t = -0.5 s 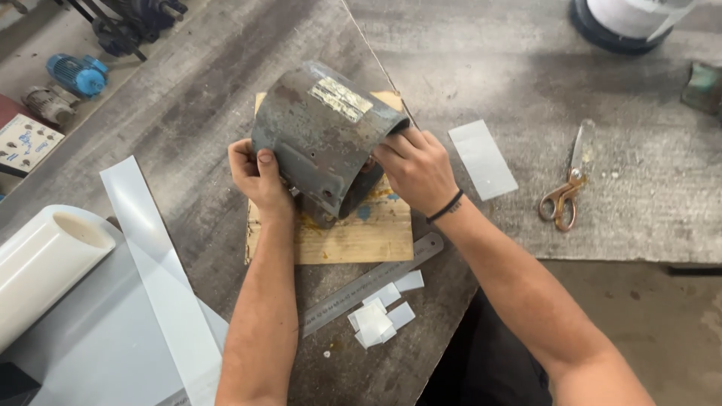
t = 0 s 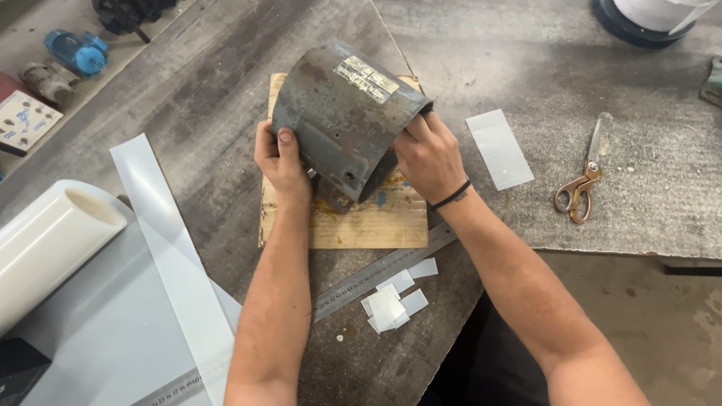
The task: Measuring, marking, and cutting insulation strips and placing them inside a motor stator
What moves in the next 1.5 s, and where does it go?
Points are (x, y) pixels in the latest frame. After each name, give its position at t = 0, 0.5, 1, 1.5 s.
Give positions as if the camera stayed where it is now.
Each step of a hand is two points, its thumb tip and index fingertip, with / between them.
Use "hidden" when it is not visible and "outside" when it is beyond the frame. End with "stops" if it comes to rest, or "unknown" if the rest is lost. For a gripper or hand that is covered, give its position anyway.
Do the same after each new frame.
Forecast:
right hand: (393, 130)/(396, 138) (399, 140)/(398, 144) (397, 149)/(402, 155) (392, 145)/(403, 146)

